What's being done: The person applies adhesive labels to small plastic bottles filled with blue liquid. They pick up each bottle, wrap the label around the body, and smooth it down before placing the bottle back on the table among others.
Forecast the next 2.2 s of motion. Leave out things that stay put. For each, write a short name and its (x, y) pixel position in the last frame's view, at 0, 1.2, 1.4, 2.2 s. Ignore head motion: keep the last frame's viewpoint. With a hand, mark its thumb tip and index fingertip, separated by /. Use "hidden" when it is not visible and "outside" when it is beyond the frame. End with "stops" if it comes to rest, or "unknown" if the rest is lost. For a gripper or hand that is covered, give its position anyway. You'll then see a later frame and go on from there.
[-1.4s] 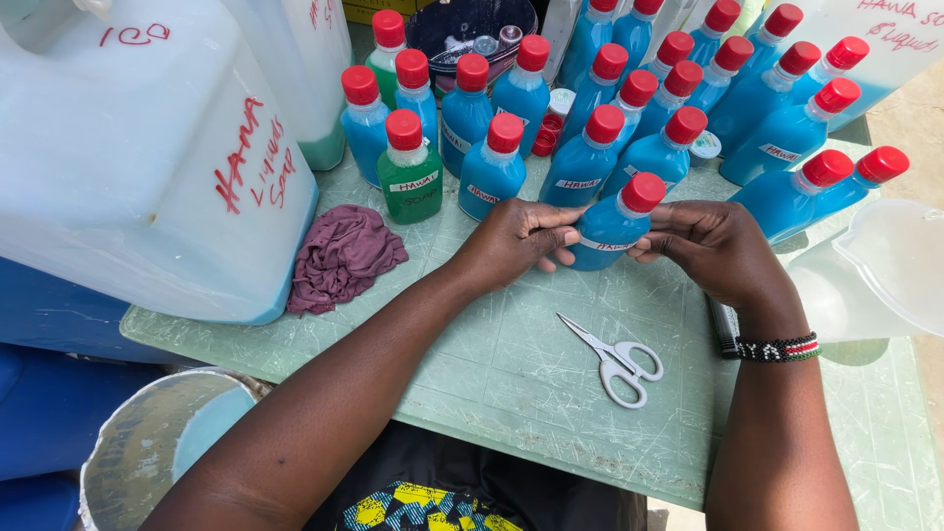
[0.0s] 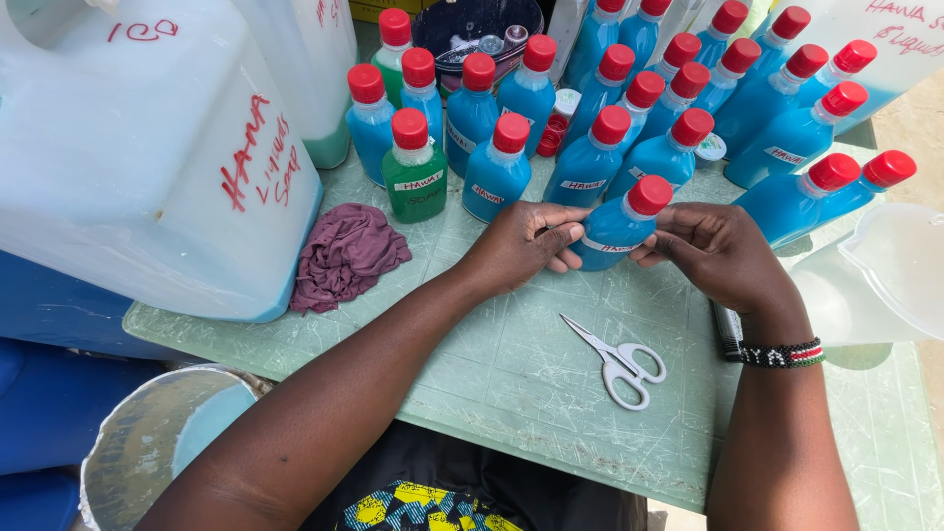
blue liquid bottle with red cap: (618, 230) (677, 226) (784, 193) (708, 139)
left hand: (583, 230)/(597, 209) (591, 240)/(603, 239) (601, 247)/(591, 266) (609, 265)/(600, 274)
right hand: (648, 237)/(627, 223) (715, 206)/(736, 169) (828, 159)/(882, 131) (728, 104)/(767, 63)

